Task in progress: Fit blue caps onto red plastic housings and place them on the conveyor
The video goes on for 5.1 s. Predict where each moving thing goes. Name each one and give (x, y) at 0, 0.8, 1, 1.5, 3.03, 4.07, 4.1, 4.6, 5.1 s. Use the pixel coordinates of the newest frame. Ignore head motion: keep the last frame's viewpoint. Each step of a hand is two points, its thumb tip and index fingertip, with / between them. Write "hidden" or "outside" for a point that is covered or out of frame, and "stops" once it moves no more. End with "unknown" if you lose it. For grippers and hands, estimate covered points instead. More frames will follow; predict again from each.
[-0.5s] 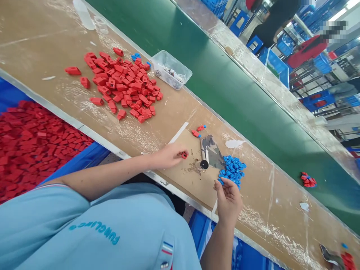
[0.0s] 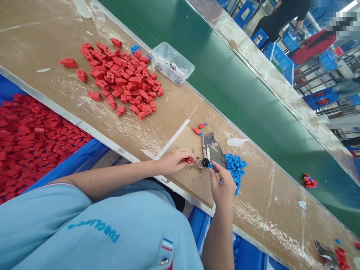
red plastic housing: (189, 160) (190, 162) (190, 165) (188, 164) (189, 176) (200, 191) (200, 182) (194, 121) (194, 121)
blue cap: (211, 166) (210, 170) (206, 173) (203, 172) (195, 180) (205, 195) (203, 186) (201, 149) (199, 121)
blue cap: hidden hidden hidden hidden hidden hidden hidden (230, 190) (225, 182)
left hand: (189, 162)/(195, 163) (188, 166)/(196, 164) (189, 168)/(195, 164) (189, 167)/(198, 163) (186, 178)/(189, 179) (193, 187)/(191, 189) (193, 179)/(191, 180) (193, 124)/(195, 124) (156, 110)/(153, 107)
right hand: (212, 169)/(211, 163) (212, 172)/(210, 168) (206, 176)/(207, 171) (203, 176)/(204, 171) (189, 180)/(189, 178) (210, 196)/(205, 176) (218, 193)/(213, 179) (228, 190)/(228, 189) unknown

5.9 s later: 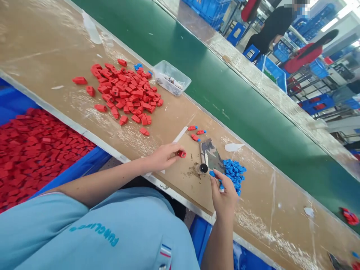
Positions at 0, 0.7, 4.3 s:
red plastic housing: (181, 154) (189, 169) (189, 133)
blue cap: (212, 173) (209, 172) (193, 135)
red plastic housing: (145, 132) (145, 132) (152, 138)
left hand: (180, 156)/(185, 156) (188, 172)/(193, 172) (154, 140)/(157, 139)
right hand: (213, 178)/(213, 173) (210, 175)/(209, 168) (218, 188)/(224, 183)

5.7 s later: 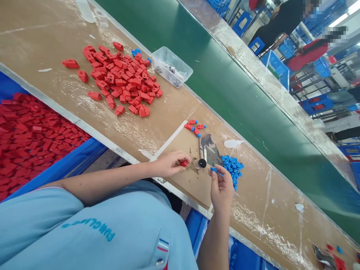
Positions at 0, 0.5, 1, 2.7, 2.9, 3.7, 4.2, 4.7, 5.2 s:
red plastic housing: (184, 163) (185, 163) (186, 164) hidden (188, 191) (188, 132) stops
blue cap: (214, 170) (206, 166) (207, 167) hidden (191, 197) (194, 133) stops
red plastic housing: hidden hidden hidden hidden hidden hidden (167, 137) (179, 157) (183, 161)
blue cap: hidden hidden hidden hidden hidden hidden (221, 179) (210, 168) (206, 166)
left hand: (184, 167)/(189, 165) (184, 168)/(191, 164) (185, 167)/(192, 165) (185, 199)/(189, 207) (189, 190)/(190, 195) (151, 117)/(148, 113) (167, 137)/(170, 138) (180, 162)/(184, 157) (184, 167)/(188, 162)
right hand: (214, 172)/(213, 167) (208, 168)/(207, 163) (209, 169)/(208, 164) (185, 192)/(177, 172) (203, 196)/(196, 178) unknown

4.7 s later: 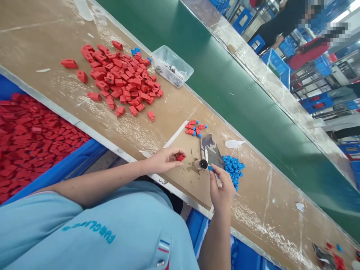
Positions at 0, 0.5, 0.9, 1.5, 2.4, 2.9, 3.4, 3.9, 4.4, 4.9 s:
red plastic housing: (180, 157) (183, 162) (187, 165) (186, 168) (185, 188) (188, 182) (192, 178) (192, 181) (187, 159) (183, 135)
blue cap: (211, 169) (207, 166) (207, 169) (192, 172) (188, 192) (193, 187) (197, 182) (198, 184) (192, 162) (188, 138)
red plastic housing: (151, 116) (151, 116) (151, 116) (151, 116) (151, 116) (151, 116) (151, 116) (151, 116) (151, 116) (156, 122)
left hand: (181, 162)/(185, 158) (185, 168)/(189, 163) (186, 169)/(192, 165) (187, 173)/(190, 170) (186, 189)/(182, 189) (186, 204)/(185, 207) (194, 182)/(193, 181) (192, 184)/(193, 182) (188, 162)/(184, 162) (157, 121)/(164, 119)
right hand: (213, 172)/(210, 166) (210, 169)/(207, 164) (208, 172)/(206, 167) (192, 176)/(192, 171) (189, 189)/(187, 177) (187, 195)/(175, 176) (200, 189)/(203, 183) (196, 188)/(196, 182) (211, 185)/(213, 181) (224, 185)/(224, 184)

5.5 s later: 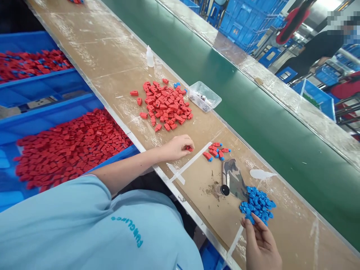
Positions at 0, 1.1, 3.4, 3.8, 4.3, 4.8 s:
red plastic housing: (189, 149) (203, 178) hidden (207, 168) (208, 159) (208, 159)
blue cap: (250, 218) (231, 194) hidden (210, 171) (213, 161) (213, 161)
left hand: (188, 151)/(192, 152) (202, 181)/(209, 184) (193, 212)/(203, 221) (210, 171)/(207, 173) (183, 134)/(184, 131) (183, 143)/(186, 142)
right hand: (246, 219)/(251, 215) (233, 198)/(230, 189) (192, 198)/(195, 186) (252, 222)/(251, 216) unknown

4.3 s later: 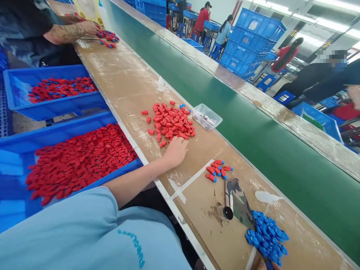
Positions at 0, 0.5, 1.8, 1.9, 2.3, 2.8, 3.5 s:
red plastic housing: hidden (187, 156) (208, 210) (208, 211) (207, 209) (208, 212) (205, 219)
blue cap: hidden outside (235, 219) (234, 219) (235, 219) (220, 222) (210, 225)
left hand: (187, 150)/(188, 148) (186, 159)/(189, 159) (208, 213)/(217, 212) (208, 212)/(217, 212) (206, 213)/(214, 212) (207, 216)/(211, 214) (207, 223)/(208, 225)

